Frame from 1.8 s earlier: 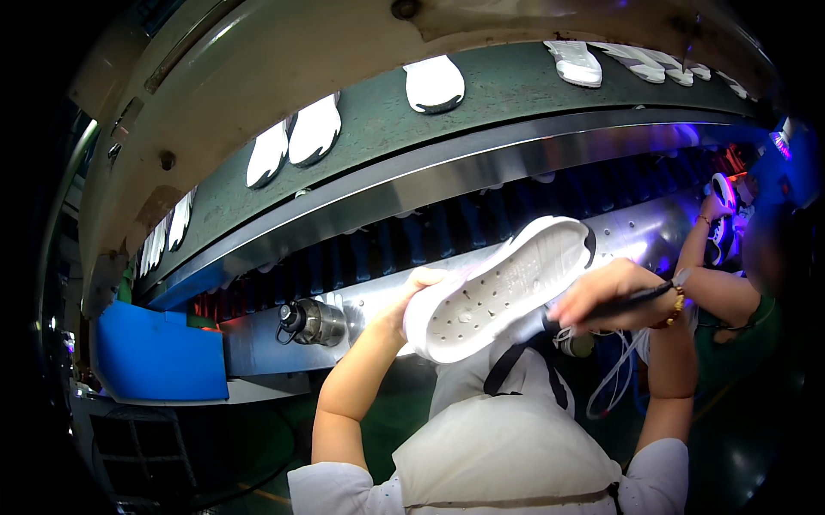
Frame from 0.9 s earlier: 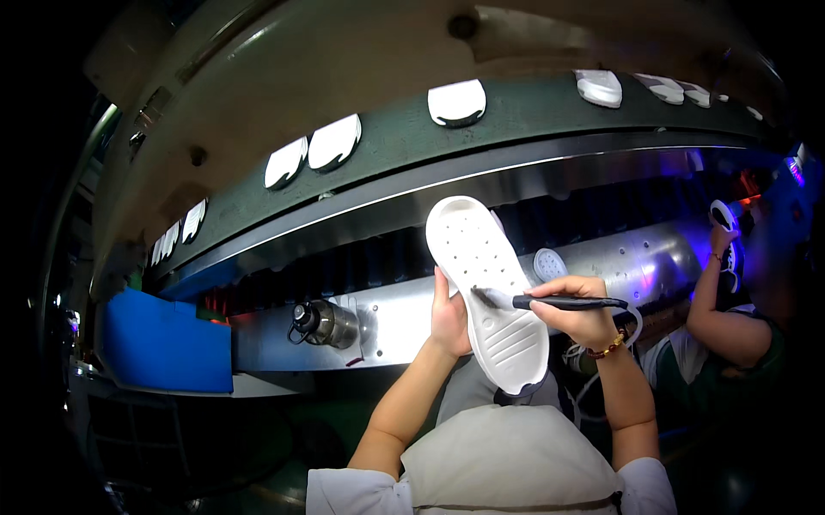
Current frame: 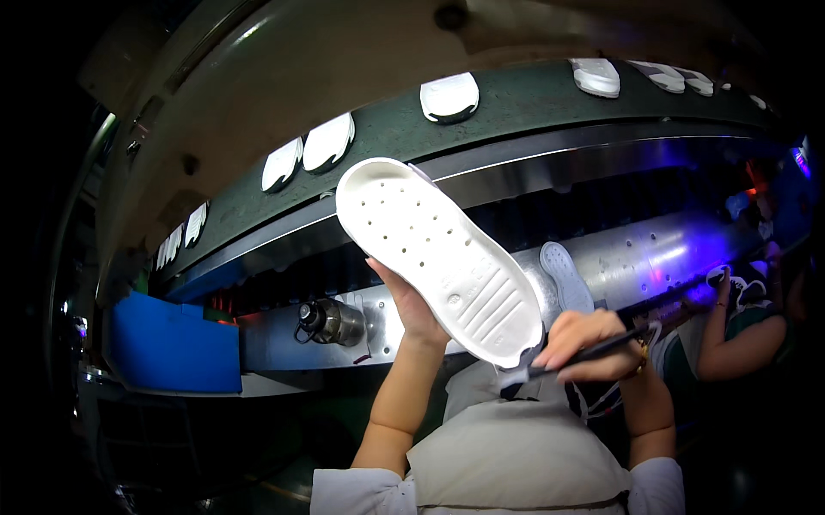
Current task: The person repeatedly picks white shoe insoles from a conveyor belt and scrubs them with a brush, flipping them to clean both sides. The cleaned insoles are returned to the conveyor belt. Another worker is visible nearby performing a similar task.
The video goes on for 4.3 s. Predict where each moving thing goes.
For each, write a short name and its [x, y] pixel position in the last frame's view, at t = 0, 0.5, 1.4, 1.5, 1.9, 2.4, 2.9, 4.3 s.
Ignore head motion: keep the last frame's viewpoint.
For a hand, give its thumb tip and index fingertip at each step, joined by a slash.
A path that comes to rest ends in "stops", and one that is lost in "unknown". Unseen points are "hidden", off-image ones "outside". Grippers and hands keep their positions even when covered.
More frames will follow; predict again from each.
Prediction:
white shoe sole with black toe trim: [440, 261] [453, 227] [521, 212] [543, 225] [557, 283] [538, 305] [524, 307] [534, 158]
black-handled brush: [567, 359] [559, 321] [563, 334] [571, 345] [574, 331] [607, 338] [616, 321] [636, 303]
left hand: [369, 261]/[422, 217] [365, 257]/[458, 211] [457, 261]/[500, 241] [475, 260]/[513, 249] [516, 276]/[531, 285] [506, 294]/[515, 306] [477, 307]/[484, 310] [487, 151]/[526, 140]
right hand: [559, 379]/[554, 364] [571, 325]/[566, 310] [550, 352]/[541, 342] [570, 354]/[562, 343] [569, 349]/[559, 338] [596, 353]/[584, 347] [608, 337]/[597, 330] [656, 307]/[650, 298]

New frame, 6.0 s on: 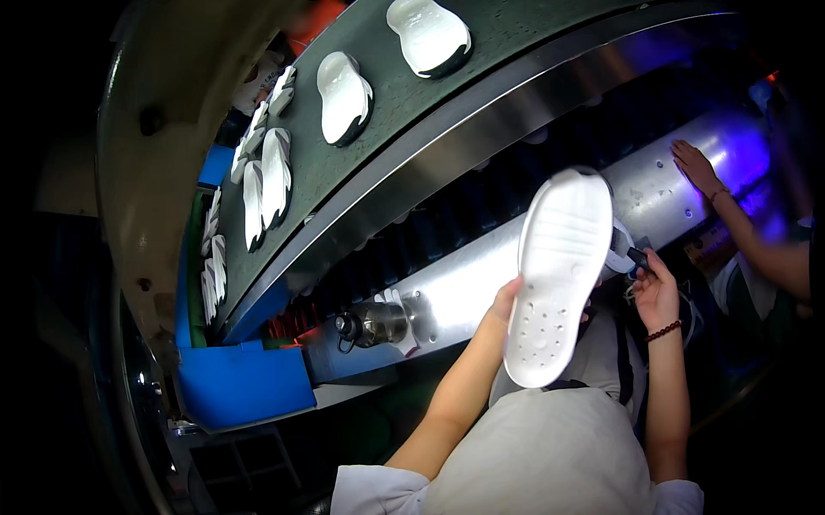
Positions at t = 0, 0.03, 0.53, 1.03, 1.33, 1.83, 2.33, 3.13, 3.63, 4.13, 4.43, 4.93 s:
white shoe sole with black toe trim: [558, 277] [557, 284] [519, 285] [521, 272] [517, 271] [519, 256] [544, 233] [514, 241] [548, 249] [507, 211] [478, 206] [436, 169]
black-handled brush: [634, 256] [634, 256] [619, 255] [614, 254] [615, 255] [618, 248] [607, 222] [594, 309] [606, 229] [619, 283] [625, 258] [594, 263]
left hand: [509, 276]/[574, 262] [520, 287]/[574, 273] [469, 275]/[531, 264] [470, 264]/[525, 249] [466, 262]/[515, 246] [468, 248]/[521, 232] [481, 218]/[547, 196] [462, 234]/[513, 204] [487, 225]/[554, 198] [442, 222]/[518, 168] [408, 230]/[484, 156] [400, 244]/[478, 159]
right hand: [651, 256]/[646, 249] [650, 255]/[645, 248] [633, 256]/[630, 250] [629, 254]/[626, 247] [630, 256]/[627, 248] [626, 253]/[625, 239] [614, 221]/[606, 208] [579, 319]/[575, 308] [594, 240]/[589, 223] [610, 300]/[600, 282] [623, 280]/[615, 258] [603, 279]/[595, 254]

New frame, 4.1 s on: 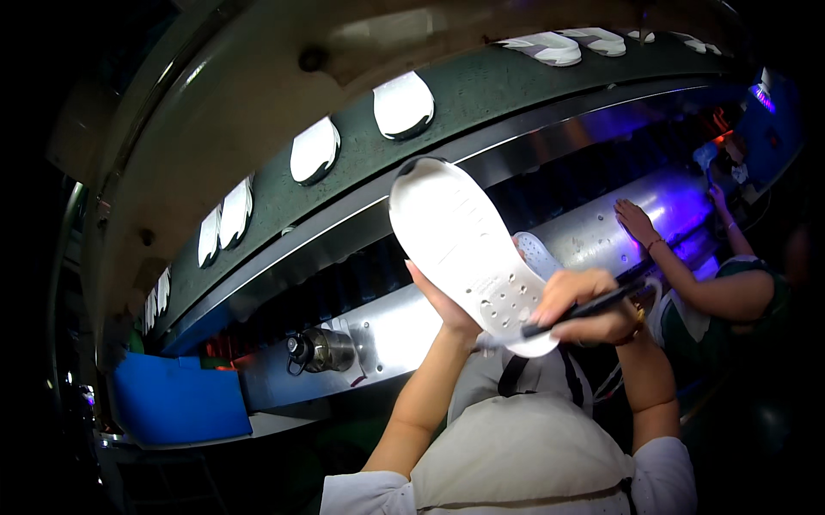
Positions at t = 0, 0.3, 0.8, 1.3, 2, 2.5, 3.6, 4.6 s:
white shoe sole with black toe trim: [469, 255] [448, 249] [426, 218] [414, 216] [514, 241] [512, 297] [479, 260] [450, 253]
black-handled brush: [561, 315] [566, 296] [541, 300] [526, 309] [557, 324] [573, 315] [552, 275] [562, 295]
left hand: [406, 260]/[476, 219] [377, 264]/[452, 206] [375, 276]/[449, 209] [379, 270]/[454, 217] [470, 244]/[501, 248] [468, 287]/[501, 293] [432, 244]/[492, 226] [388, 253]/[453, 207]
right hand: [554, 329]/[546, 315] [564, 313]/[558, 296] [548, 313]/[542, 292] [523, 333]/[515, 310] [550, 349]/[537, 338] [568, 335]/[558, 331] [543, 282]/[541, 271] [555, 314]/[552, 299]

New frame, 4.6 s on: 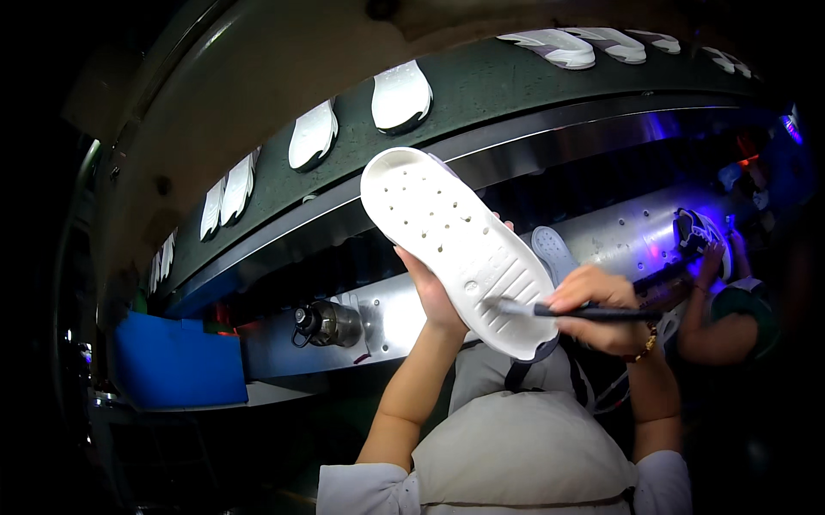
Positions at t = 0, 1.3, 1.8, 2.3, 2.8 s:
white shoe sole with black toe trim: [458, 252] [490, 191] [558, 250] [539, 279] [530, 283]
black-handled brush: [567, 312] [555, 320] [575, 315] [589, 328] [599, 309]
left hand: [393, 246]/[466, 204] [436, 246]/[484, 217] [507, 251]/[533, 263] [508, 266]/[523, 279] [495, 275]/[505, 284]
right hand: [558, 330]/[556, 315] [539, 336]/[535, 322] [568, 342]/[562, 329] [580, 339]/[569, 335] [594, 318]/[584, 316]

